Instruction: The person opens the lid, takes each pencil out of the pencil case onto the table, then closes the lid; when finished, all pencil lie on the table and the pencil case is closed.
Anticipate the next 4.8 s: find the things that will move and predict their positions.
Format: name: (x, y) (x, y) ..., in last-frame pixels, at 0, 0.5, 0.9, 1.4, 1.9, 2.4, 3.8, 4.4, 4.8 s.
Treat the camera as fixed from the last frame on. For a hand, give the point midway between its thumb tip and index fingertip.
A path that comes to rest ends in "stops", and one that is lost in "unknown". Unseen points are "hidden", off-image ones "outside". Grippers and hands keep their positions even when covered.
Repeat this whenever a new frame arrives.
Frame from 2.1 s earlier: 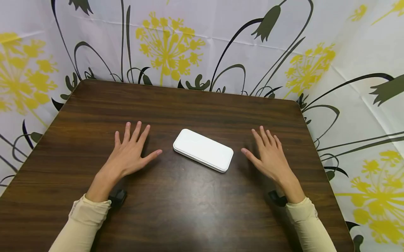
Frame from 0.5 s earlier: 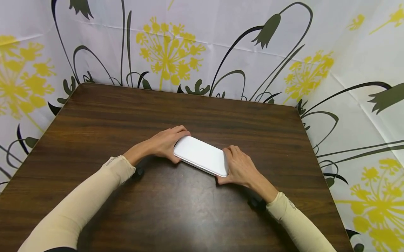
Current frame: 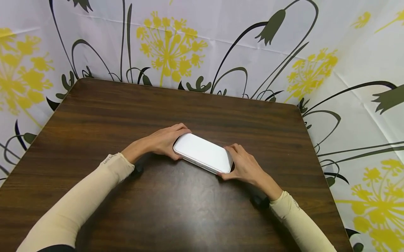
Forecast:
white hinged pencil case: (203, 154) (204, 153) (208, 145) stops
teal pencil: hidden hidden (208, 146) (208, 146) (208, 146) (208, 146) (219, 146) (259, 152) (261, 155)
right hand: (213, 161) (219, 168) (233, 138) (232, 131) (232, 138) (219, 158) (238, 152) (276, 154) (278, 155)

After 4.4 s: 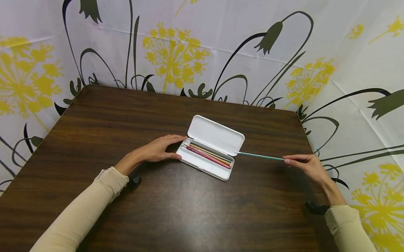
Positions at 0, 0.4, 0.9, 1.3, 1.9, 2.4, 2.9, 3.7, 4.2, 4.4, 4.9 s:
right hand: (276, 159) (278, 160) (277, 160) (275, 159) (274, 160) (274, 159) (258, 153) (220, 162) (218, 162) (218, 161) (222, 160)

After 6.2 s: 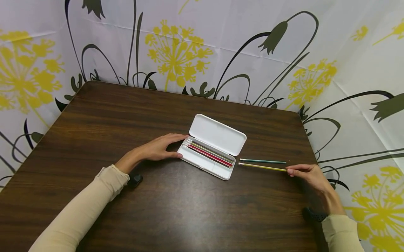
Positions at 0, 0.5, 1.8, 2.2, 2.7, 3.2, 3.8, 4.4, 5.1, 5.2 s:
right hand: (279, 169) (279, 167) (277, 166) (277, 167) (277, 166) (275, 160) (244, 156) (221, 165) stops

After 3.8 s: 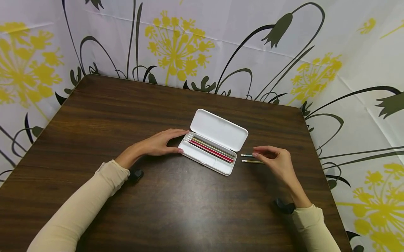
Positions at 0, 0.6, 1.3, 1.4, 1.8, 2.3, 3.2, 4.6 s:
red pencil: (211, 149) (211, 149) (210, 149) (210, 149) (210, 148) (211, 148) (231, 152) (264, 171)
right hand: (246, 152) (222, 160) (220, 160) (220, 160) (220, 160) (223, 157) (246, 162) (280, 172)

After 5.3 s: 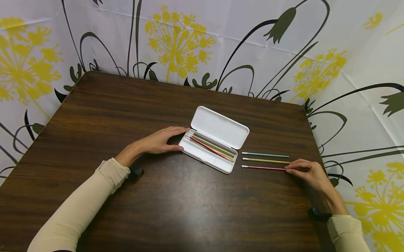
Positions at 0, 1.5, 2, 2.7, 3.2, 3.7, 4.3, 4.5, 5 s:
red pencil: (211, 148) (211, 148) (211, 148) (211, 148) (210, 148) (210, 146) (213, 145) (216, 146) (229, 153)
right hand: (279, 169) (261, 156) (226, 154) (217, 156) (216, 155) (220, 153) (228, 152) (232, 152) (247, 159)

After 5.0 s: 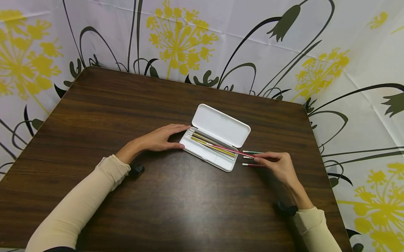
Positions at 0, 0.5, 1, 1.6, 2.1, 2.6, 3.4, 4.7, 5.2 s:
red pencil: (231, 151) (254, 162) (264, 173) (268, 174) (268, 175) (278, 175) stops
right hand: (248, 157) (271, 166) (280, 172) (280, 173) (278, 172) (260, 153) (222, 152) (225, 151) (234, 151)

